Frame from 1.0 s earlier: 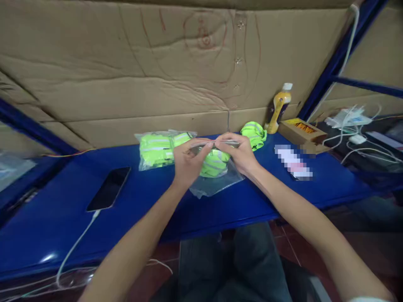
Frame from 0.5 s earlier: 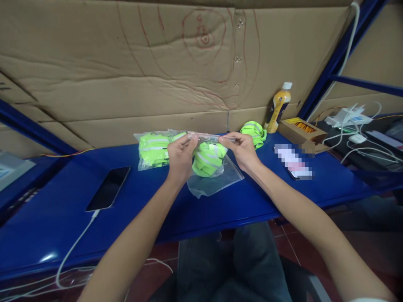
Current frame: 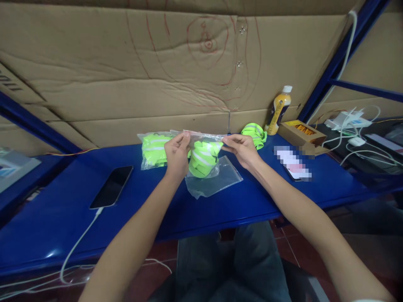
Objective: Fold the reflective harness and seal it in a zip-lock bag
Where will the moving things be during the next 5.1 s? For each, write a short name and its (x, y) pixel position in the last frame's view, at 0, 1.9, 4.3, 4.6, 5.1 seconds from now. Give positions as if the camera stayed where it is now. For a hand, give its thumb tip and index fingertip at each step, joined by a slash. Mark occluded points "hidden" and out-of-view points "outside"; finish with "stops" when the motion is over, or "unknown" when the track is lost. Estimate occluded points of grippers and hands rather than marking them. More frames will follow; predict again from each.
zip-lock bag with a folded harness inside: (204, 157) (209, 140) hidden hidden hidden
neon reflective harness with black buckle: (254, 135) hidden (198, 115) (192, 122) (192, 117)
left hand: (193, 131)/(196, 138) (216, 153)/(212, 140) unknown

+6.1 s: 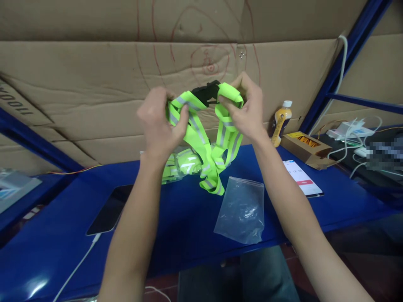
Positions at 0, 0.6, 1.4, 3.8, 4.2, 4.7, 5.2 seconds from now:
neon reflective harness with black buckle: (209, 134) (209, 127) (208, 142) (217, 173) (214, 172) (214, 175) (219, 187)
left hand: (192, 110)/(181, 106) (192, 109)/(180, 122) (205, 111)/(197, 96) unknown
right hand: (215, 96)/(228, 99) (227, 91)/(233, 92) (201, 104)/(218, 104) (262, 83)/(258, 82) (218, 142)/(215, 135) (217, 153)/(216, 150) (216, 171)/(211, 167)

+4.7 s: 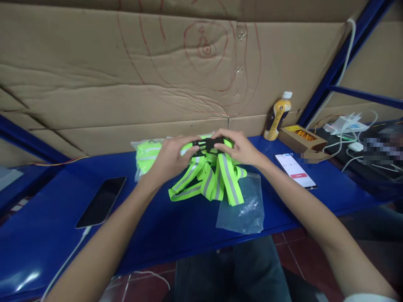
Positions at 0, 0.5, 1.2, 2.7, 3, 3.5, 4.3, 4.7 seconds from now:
neon reflective harness with black buckle: (210, 168) (215, 180) (206, 177) (205, 175) (206, 177) (203, 173) (203, 168) (203, 165)
left hand: (200, 147)/(204, 141) (205, 164)/(206, 153) (203, 163)/(198, 157) (204, 164)/(197, 152) (205, 167)/(203, 157) (201, 162)/(197, 159) (201, 160)/(196, 161) (204, 168)/(201, 160)
right hand: (213, 145)/(213, 142) (212, 164)/(207, 160) (213, 174)/(204, 149) (215, 166)/(202, 152) (211, 166)/(207, 159) (217, 161)/(199, 154) (223, 157)/(203, 150) (211, 167)/(203, 150)

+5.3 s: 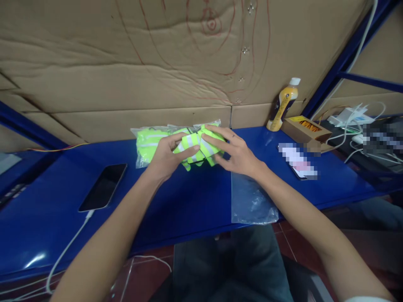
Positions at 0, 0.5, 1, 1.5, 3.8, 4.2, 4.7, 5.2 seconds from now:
neon reflective harness with black buckle: (200, 148) (208, 152) (205, 156) (205, 145) (214, 147) (250, 124) (244, 129) (236, 141)
empty clear zip-lock bag: (253, 197) (253, 197) (253, 197) (253, 197) (253, 197) (247, 187) (213, 171) (201, 153)
left hand: (203, 149)/(198, 145) (210, 158)/(209, 146) (202, 151)/(197, 155) (208, 152)/(203, 142) (185, 135)/(195, 130) (228, 188)/(242, 182) (229, 182)/(230, 168) (208, 151)/(208, 143)
right hand: (216, 152)/(201, 138) (222, 155)/(206, 147) (218, 151)/(198, 150) (209, 147)/(211, 120) (210, 143)/(213, 131) (248, 114)/(253, 113) (240, 120)/(246, 119) (231, 133)/(228, 126)

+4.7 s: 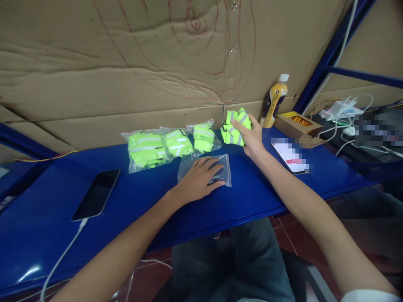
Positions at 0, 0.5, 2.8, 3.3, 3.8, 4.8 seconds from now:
neon reflective harness with black buckle: (236, 128) (227, 139) (204, 145) (204, 151) (202, 153) (197, 160)
empty clear zip-lock bag: (207, 171) (192, 154) (214, 172) stops
left hand: (223, 181)/(225, 167) (200, 152)/(200, 143) (214, 159)/(203, 144) (216, 159)/(198, 152) (205, 155)/(198, 138) (185, 142)/(183, 160)
right hand: (231, 119)/(237, 117) (221, 132)/(219, 126) (192, 174)/(182, 150) (198, 144)/(192, 138) (202, 143)/(205, 153) (183, 162)/(186, 144)

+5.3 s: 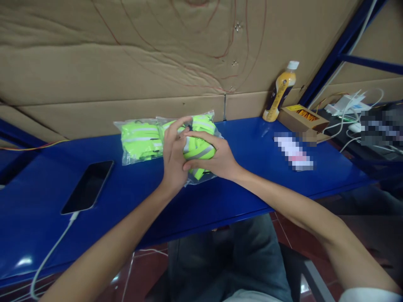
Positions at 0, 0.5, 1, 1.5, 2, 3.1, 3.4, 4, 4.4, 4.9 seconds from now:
neon reflective harness with black buckle: (198, 154) (208, 138) (238, 120) (231, 144) (229, 151) (234, 155) (239, 155) (222, 142) (216, 144) (211, 152)
empty clear zip-lock bag: (207, 170) (207, 170) (197, 161) (195, 152) (193, 150) (188, 157) (194, 153) (194, 152) (189, 153) (179, 155)
left hand: (184, 134)/(192, 125) (183, 134)/(191, 119) (209, 160)/(213, 160) (203, 145)/(201, 146) (199, 140)/(195, 142) (204, 164)/(207, 137) (203, 166)/(206, 136) (209, 159)/(203, 128) (211, 158)/(201, 129) (201, 158)/(199, 139)
right hand: (180, 168)/(183, 137) (199, 140)/(204, 122) (233, 114)/(236, 107) (229, 149)/(218, 133) (226, 159)/(215, 143) (230, 168)/(216, 149) (240, 166)/(223, 147) (215, 148)/(211, 128) (208, 148)/(208, 133) (201, 157)/(201, 143)

